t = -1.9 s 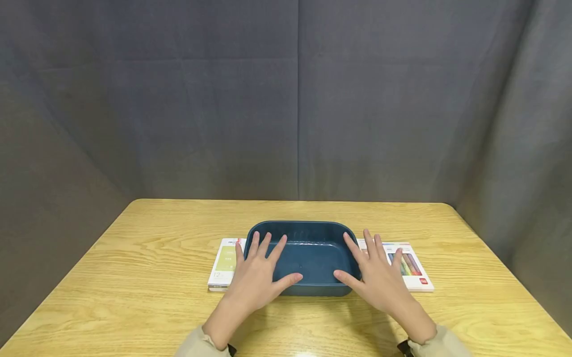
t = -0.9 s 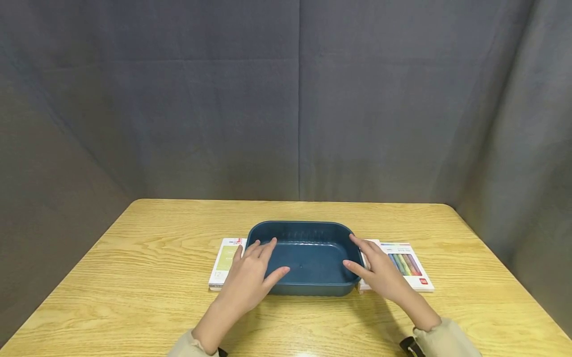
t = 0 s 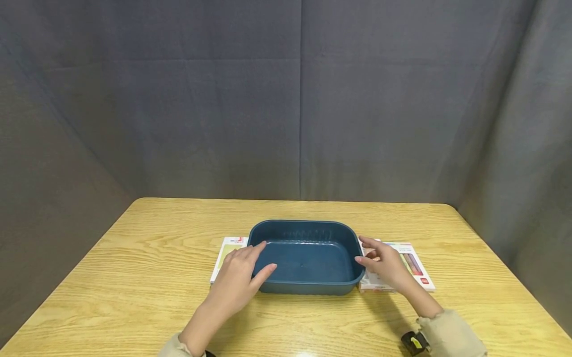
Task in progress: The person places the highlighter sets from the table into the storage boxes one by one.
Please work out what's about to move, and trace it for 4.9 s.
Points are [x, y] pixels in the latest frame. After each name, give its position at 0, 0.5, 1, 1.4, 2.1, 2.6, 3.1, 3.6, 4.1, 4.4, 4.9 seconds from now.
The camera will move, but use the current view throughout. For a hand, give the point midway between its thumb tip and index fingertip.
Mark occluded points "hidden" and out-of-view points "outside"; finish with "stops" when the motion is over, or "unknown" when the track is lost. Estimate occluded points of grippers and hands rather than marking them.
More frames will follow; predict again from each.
left hand: [274, 249] [263, 249] [253, 246] [246, 245] [228, 242] [228, 244] [226, 244] [229, 244] stops

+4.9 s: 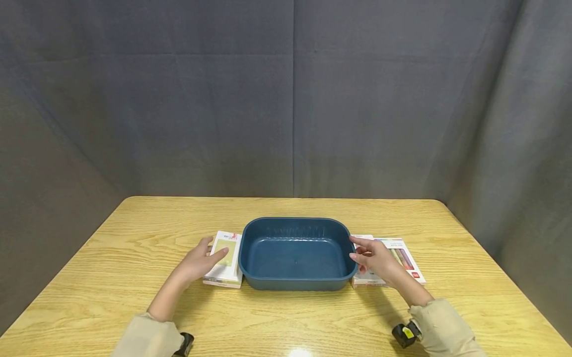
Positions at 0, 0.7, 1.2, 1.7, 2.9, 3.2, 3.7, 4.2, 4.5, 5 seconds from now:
white highlighter box with yellow label: [225, 258] [229, 254] [229, 252] [229, 252] [226, 248] [222, 242] [221, 233] [222, 227] [230, 229] [240, 238]
left hand: [225, 240] [233, 253] [230, 250] [230, 255] [219, 247] [212, 241] [207, 233] [205, 228] [210, 228] [222, 233]

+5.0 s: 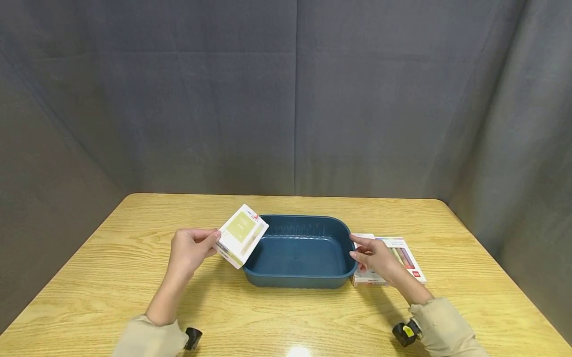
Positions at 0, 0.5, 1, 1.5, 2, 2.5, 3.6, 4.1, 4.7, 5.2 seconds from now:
white highlighter box with yellow label: [240, 235] [248, 237] [251, 234] [255, 236] [261, 240] [263, 243] [271, 251] stops
left hand: [223, 231] [230, 231] [235, 229] [239, 231] [246, 232] [251, 234] [257, 244] [252, 242] stops

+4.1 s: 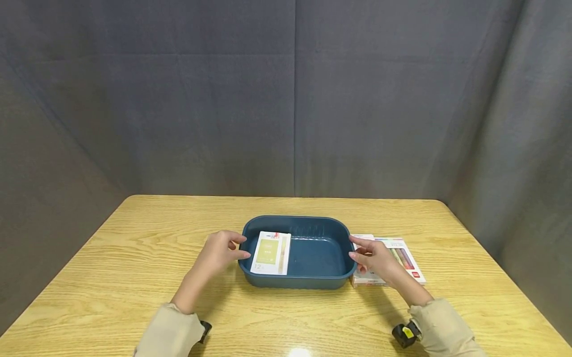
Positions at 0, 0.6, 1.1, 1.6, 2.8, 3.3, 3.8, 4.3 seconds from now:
right hand: [347, 241] [347, 241] [347, 241] [347, 241] [357, 239] [380, 238] [399, 243] [407, 246]

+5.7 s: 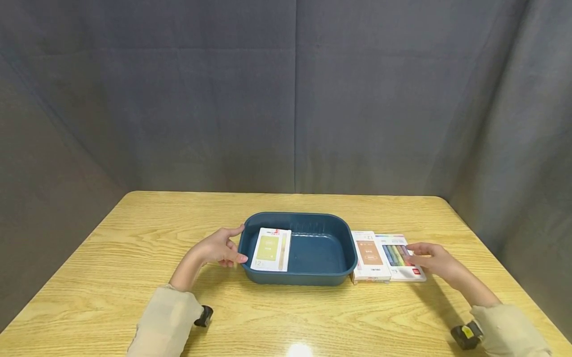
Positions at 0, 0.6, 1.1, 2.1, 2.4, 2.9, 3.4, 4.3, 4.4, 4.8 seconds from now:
white box of multicolored highlighters: [399, 257] [399, 256] [399, 253] [397, 250] [397, 250] [397, 250] [397, 250] [398, 242] [398, 240] [397, 235]
right hand: [399, 249] [398, 245] [406, 243] [407, 249] [408, 251] [408, 252] [406, 253] [418, 246] [418, 245] [416, 241]

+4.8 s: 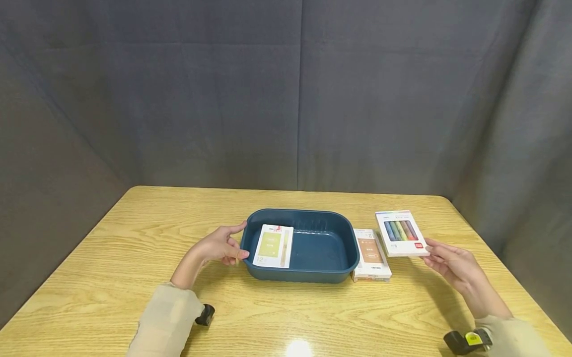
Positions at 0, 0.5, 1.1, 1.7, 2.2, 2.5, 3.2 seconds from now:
white box of multicolored highlighters: [401, 233] [395, 225] [387, 220] [368, 221] [355, 226] [351, 230] [345, 232]
right hand: [418, 240] [411, 236] [402, 231] [384, 229] [370, 233] [366, 235] [363, 235]

